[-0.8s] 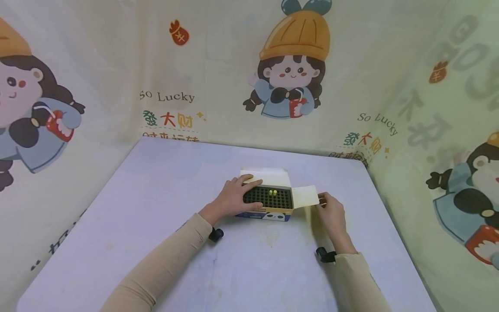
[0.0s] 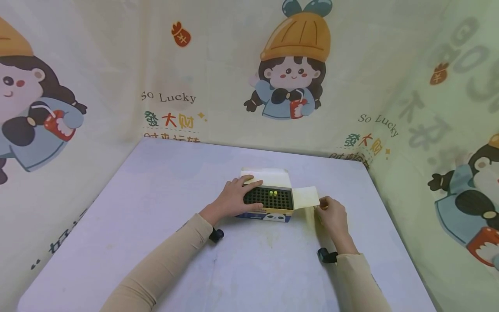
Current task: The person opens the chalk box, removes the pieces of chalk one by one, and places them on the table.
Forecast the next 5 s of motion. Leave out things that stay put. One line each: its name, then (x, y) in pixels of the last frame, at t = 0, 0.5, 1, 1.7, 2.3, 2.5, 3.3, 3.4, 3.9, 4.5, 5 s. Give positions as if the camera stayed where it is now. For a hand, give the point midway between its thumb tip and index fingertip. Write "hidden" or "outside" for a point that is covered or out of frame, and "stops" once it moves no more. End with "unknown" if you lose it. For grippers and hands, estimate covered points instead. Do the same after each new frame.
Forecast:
yellow chalk stick: (275, 193) (275, 193) (275, 193) (275, 193) (276, 193) (276, 194) (278, 188) (278, 188) (275, 188) (276, 184) (285, 179)
right hand: (319, 208) (322, 201) (318, 180) (277, 188) (274, 196) (274, 196) (276, 190) (275, 190) (274, 193) (275, 184) (285, 178)

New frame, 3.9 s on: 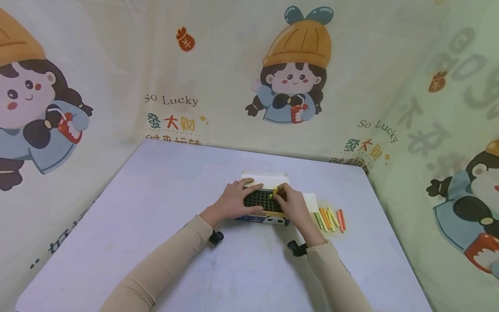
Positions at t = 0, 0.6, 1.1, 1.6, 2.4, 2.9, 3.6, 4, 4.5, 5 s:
yellow chalk stick: (275, 192) (276, 187) (286, 182) (295, 179) (312, 185) (320, 192) (321, 208) (321, 208) hidden hidden
right hand: (274, 196) (275, 187) (285, 181) (295, 180) (313, 188) (321, 194) (316, 211) (316, 211) (320, 200) (309, 179)

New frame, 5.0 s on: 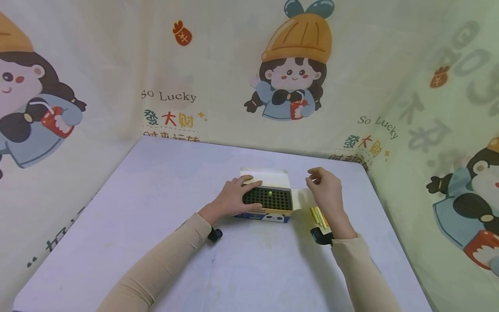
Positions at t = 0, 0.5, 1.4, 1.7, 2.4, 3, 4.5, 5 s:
lime green chalk stick: (271, 193) (271, 193) (271, 193) (272, 191) (271, 189) (272, 186) (313, 175) (321, 180)
right hand: (309, 177) (274, 190) (269, 194) (271, 191) (271, 191) (272, 185) (314, 172) (324, 176)

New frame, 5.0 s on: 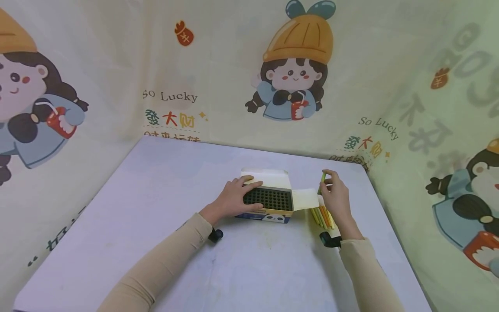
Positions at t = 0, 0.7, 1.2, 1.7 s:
lime green chalk stick: (322, 180) (319, 193) (319, 200) (315, 212)
right hand: (324, 177) (316, 193) (314, 202) (313, 213)

